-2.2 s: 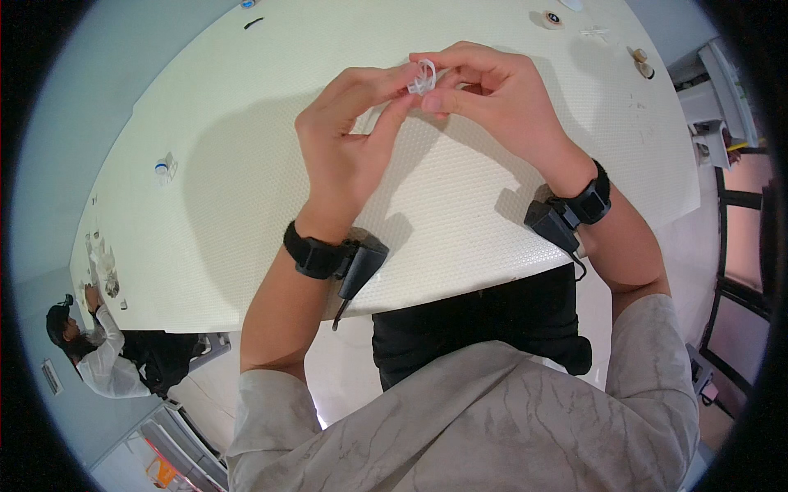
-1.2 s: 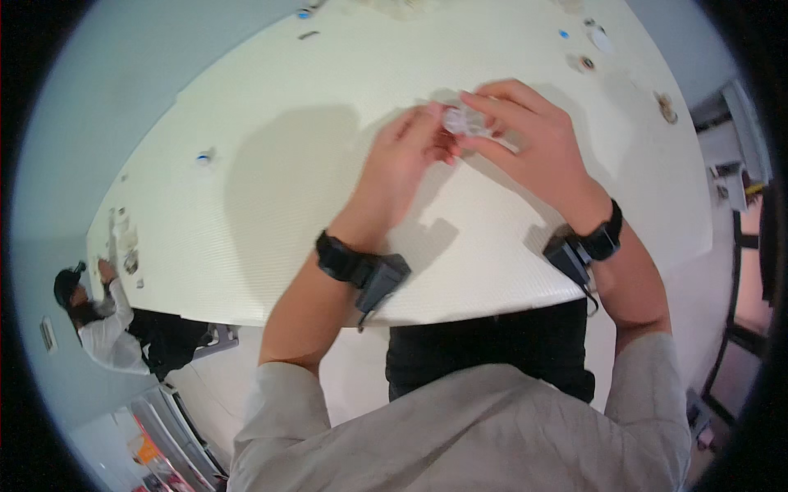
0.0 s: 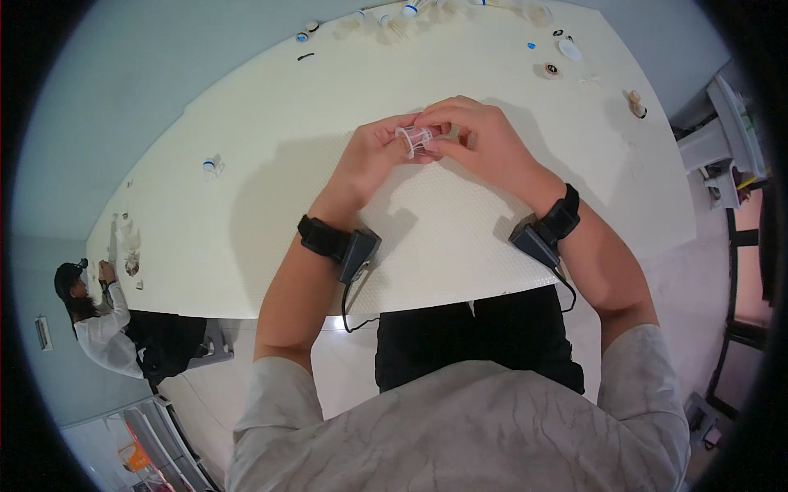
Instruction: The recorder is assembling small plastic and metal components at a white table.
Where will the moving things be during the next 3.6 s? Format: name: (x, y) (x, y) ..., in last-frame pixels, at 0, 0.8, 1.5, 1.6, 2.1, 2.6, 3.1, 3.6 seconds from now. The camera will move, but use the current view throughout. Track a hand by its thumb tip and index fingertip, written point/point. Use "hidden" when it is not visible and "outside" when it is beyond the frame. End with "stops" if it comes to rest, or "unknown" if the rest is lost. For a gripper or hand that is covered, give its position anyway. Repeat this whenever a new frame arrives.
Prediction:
white plastic shuttlecock cage: (415, 140) (308, 108) (259, 119) (253, 115) (262, 99) stops
featherless blue-banded shuttlecock base: (211, 167) (211, 167) (211, 167) (211, 167) (211, 167) (223, 146) (357, 108) (422, 135)
left hand: (420, 128)/(433, 117) (313, 101)/(316, 96) (261, 113)/(265, 112) (258, 111)/(264, 106) (243, 123)/(228, 117) (227, 138)/(216, 133) (364, 119)/(351, 86) (415, 156)/(408, 97)
right hand: (433, 141)/(420, 119) (439, 117)/(436, 101) (448, 114)/(443, 109) (450, 114)/(444, 109) (445, 115)/(442, 115) (456, 87)/(441, 101) (444, 93)/(423, 110) (446, 116)/(415, 109)

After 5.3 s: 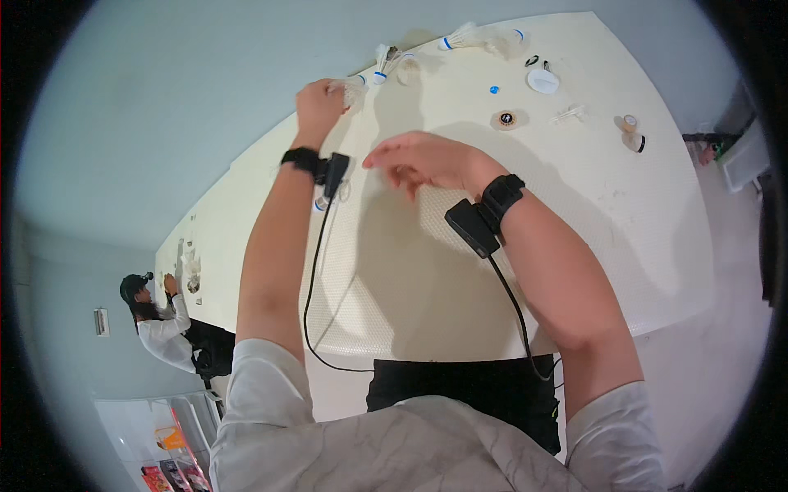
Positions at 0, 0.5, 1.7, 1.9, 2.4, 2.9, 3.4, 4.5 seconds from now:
white shuttlecock with blue band: (350, 89) (374, 155) (379, 148) (377, 149) (377, 151) (398, 129) (382, 138) (397, 115)
left hand: (341, 85)/(340, 85) (365, 177)/(371, 153) (367, 161)/(367, 170) (363, 161)/(364, 169) (365, 159)/(366, 168) (354, 164)/(356, 166) (362, 162)/(366, 160) (335, 159)/(341, 166)
right hand: (378, 153)/(373, 166) (377, 131)/(388, 145) (379, 136)/(399, 142) (378, 140)/(399, 145) (380, 145)/(397, 148) (396, 107)/(410, 125) (389, 120)/(397, 126) (406, 100)/(412, 109)

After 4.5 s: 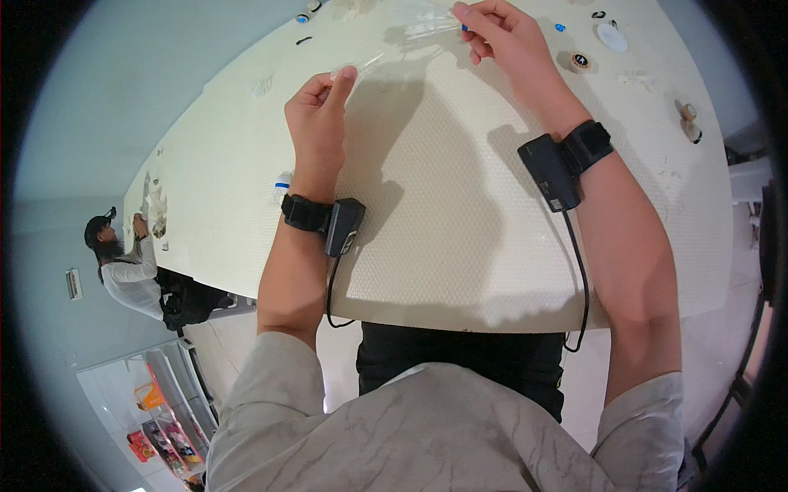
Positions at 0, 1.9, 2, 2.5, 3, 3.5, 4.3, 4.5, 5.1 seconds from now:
white shuttlecock with blue band: (437, 26) (428, 23) (426, 23) (409, 49) (404, 58) (403, 55) (419, 40) (413, 46) (404, 55)
left hand: (349, 66)/(355, 77) (351, 69)/(353, 81) (356, 69)/(357, 77) (376, 64)/(382, 68) (385, 68)/(386, 89) (378, 70)/(380, 81) (352, 77)/(341, 72) (370, 69)/(364, 61) (380, 64)/(380, 75)
right hand: (458, 9)/(461, 22) (448, 25)/(446, 18) (445, 28)/(442, 20) (428, 53)/(424, 39) (423, 63)/(419, 49) (422, 56)/(414, 39) (438, 48)/(434, 30) (428, 55)/(425, 35) (421, 67)/(418, 47)

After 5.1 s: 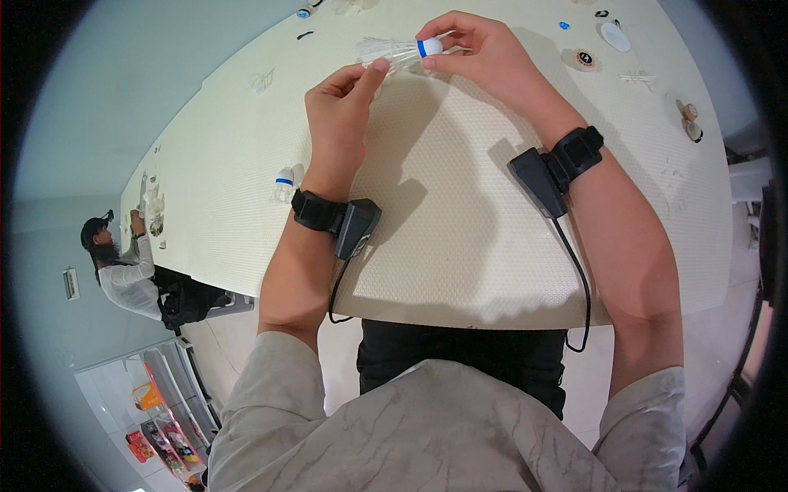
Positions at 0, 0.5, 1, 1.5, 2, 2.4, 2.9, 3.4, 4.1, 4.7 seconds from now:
white shuttlecock with blue band: (408, 50) (428, 29) (412, 48) (402, 52) (434, 24) (422, 35) (413, 54) (410, 57) stops
left hand: (384, 59)/(383, 70) (350, 58)/(355, 68) (364, 50)/(373, 66) (381, 57)/(378, 82) (343, 56)/(350, 58) (360, 70)/(356, 68) (388, 61)/(391, 60) (385, 64)/(386, 62) (378, 63)/(377, 63) (372, 67)/(372, 69)
right hand: (425, 63)/(422, 43) (446, 41)/(444, 23) (434, 56)/(427, 39) (417, 56)/(409, 35) (445, 38)/(439, 22) (438, 44)/(433, 26) (424, 62)/(415, 44) (423, 64)/(413, 46) (416, 60)/(411, 42) (420, 68)/(413, 51)

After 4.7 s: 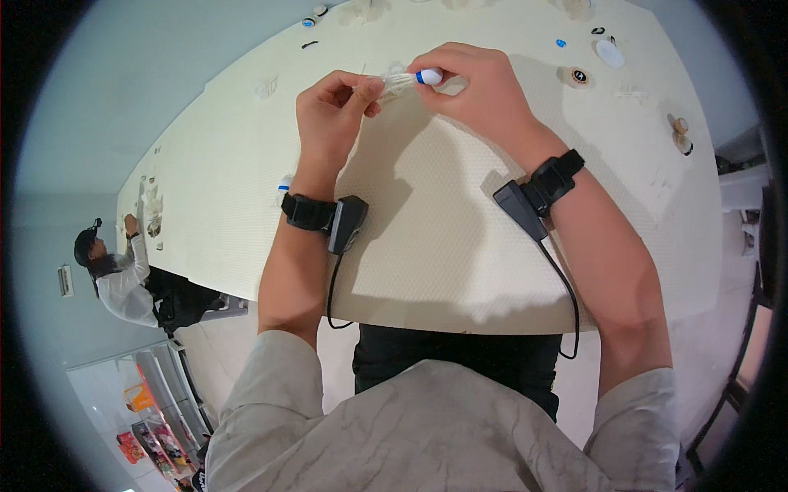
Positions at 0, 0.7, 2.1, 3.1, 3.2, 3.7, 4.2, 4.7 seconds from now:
white shuttlecock with blue band: (412, 79) (444, 55) (398, 91) (250, 151) stops
white shuttlecock with blue band: hidden (359, 8) (359, 8) (359, 8) (359, 8) outside (410, 58) (412, 62)
left hand: (377, 79)/(377, 82) (351, 75)/(351, 76) (406, 98)/(406, 72) (260, 83)/(255, 79) (308, 46)/(307, 52) (350, 13)/outside (392, 70)/(388, 77) (397, 73)/(394, 85)
right hand: (424, 83)/(418, 66) (450, 56)/(451, 38) (424, 93)/(413, 68) (435, 64)/(429, 55) (436, 65)/(429, 57) (430, 62)/(424, 59) (432, 57)/(423, 41) (437, 62)/(430, 48)

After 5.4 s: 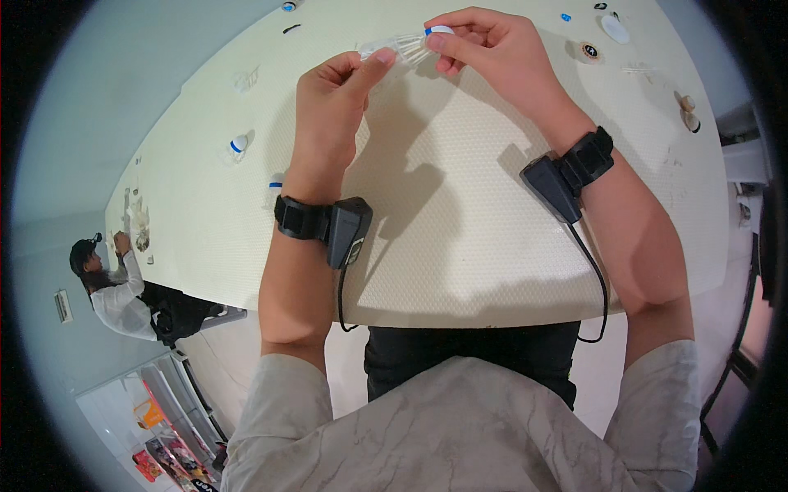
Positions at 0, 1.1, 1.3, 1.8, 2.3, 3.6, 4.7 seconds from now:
white shuttlecock with blue band: (405, 46) (429, 39) (440, 33) (423, 43) (413, 47) (420, 41) (419, 48)
left hand: (388, 52)/(372, 81) (361, 54)/(353, 79) (367, 60)/(355, 79) (407, 64)/(396, 52) (400, 53)/(396, 58) (387, 46)/(388, 41) (380, 47)/(383, 57)
right hand: (432, 39)/(429, 35) (451, 23)/(447, 15) (462, 19)/(455, 12) (452, 25)/(442, 24) (432, 45)/(426, 33) (454, 24)/(442, 26) (438, 50)/(425, 30)

